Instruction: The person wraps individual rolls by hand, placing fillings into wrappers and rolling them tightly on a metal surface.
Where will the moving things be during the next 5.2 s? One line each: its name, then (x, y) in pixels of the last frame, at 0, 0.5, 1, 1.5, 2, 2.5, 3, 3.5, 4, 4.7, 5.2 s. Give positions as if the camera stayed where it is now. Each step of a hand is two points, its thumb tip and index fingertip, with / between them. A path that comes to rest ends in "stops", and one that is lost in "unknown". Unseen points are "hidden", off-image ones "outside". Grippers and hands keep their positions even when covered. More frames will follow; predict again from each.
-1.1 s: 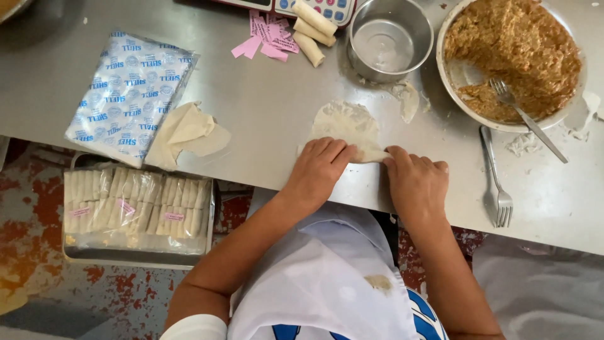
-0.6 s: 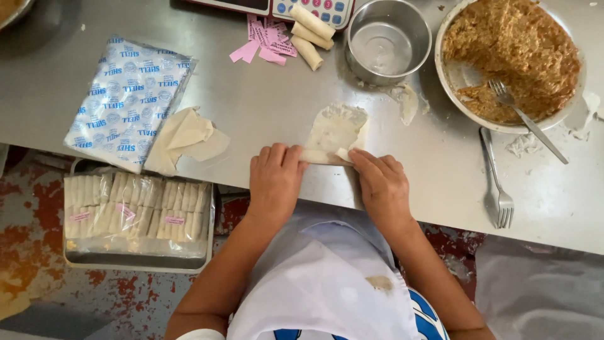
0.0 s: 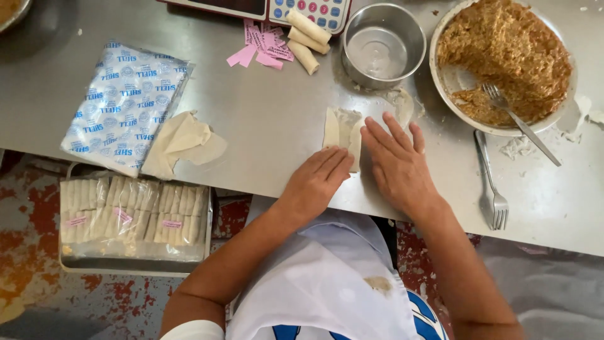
spring roll: (343, 142) (337, 145) (341, 142) (343, 145) (344, 142) (344, 138) (345, 128) (353, 119) (350, 136) (307, 98) (293, 73)
cream pastry wrapper piece: (175, 142) (175, 142) (175, 142) (175, 142) (175, 142) (175, 142) (175, 142) (175, 142) (175, 142) (175, 142) (238, 132)
left hand: (351, 170)/(353, 156) (348, 171)/(352, 160) (327, 178)/(331, 155) (337, 165)/(338, 161) (329, 151)/(335, 151) (331, 141)/(336, 141) (329, 125)/(333, 126) (337, 120)/(344, 117) (342, 140)/(352, 108) (300, 127)/(297, 105) (226, 131)/(232, 129)
right hand: (374, 156)/(360, 133) (341, 145)/(325, 125) (357, 167)/(358, 152) (353, 159)/(354, 155) (347, 154)/(351, 148) (353, 140)/(352, 138) (358, 128)/(360, 124) (358, 122)/(357, 115) (356, 131)/(354, 126) (311, 113)/(311, 83) (279, 143)/(276, 83)

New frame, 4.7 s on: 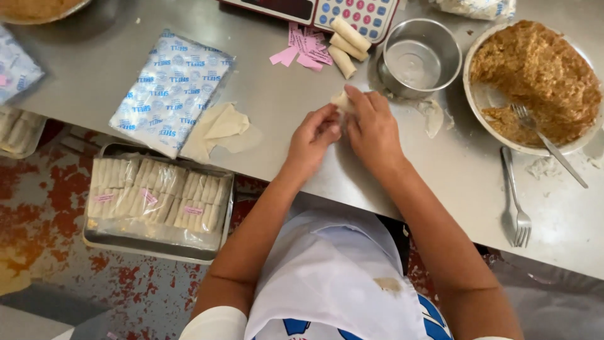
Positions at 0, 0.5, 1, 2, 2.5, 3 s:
spring roll: (343, 102) (337, 76) (341, 87) stops
cream pastry wrapper piece: (216, 128) (284, 124) (349, 127) (371, 162) (380, 171) (380, 171)
thin translucent wrapper piece: (243, 141) (243, 141) (243, 141) (260, 124) (345, 169) (360, 147)
left hand: (336, 128)/(335, 107) (271, 122)/(275, 122) (341, 137)/(346, 131) (300, 144)/(294, 119) (338, 149)/(345, 155) (361, 152)/(362, 141)
right hand: (347, 117)/(351, 88) (317, 140)/(322, 84) (358, 145)/(366, 131) (386, 166)/(389, 159) (350, 174)/(358, 154) (382, 161)/(385, 159)

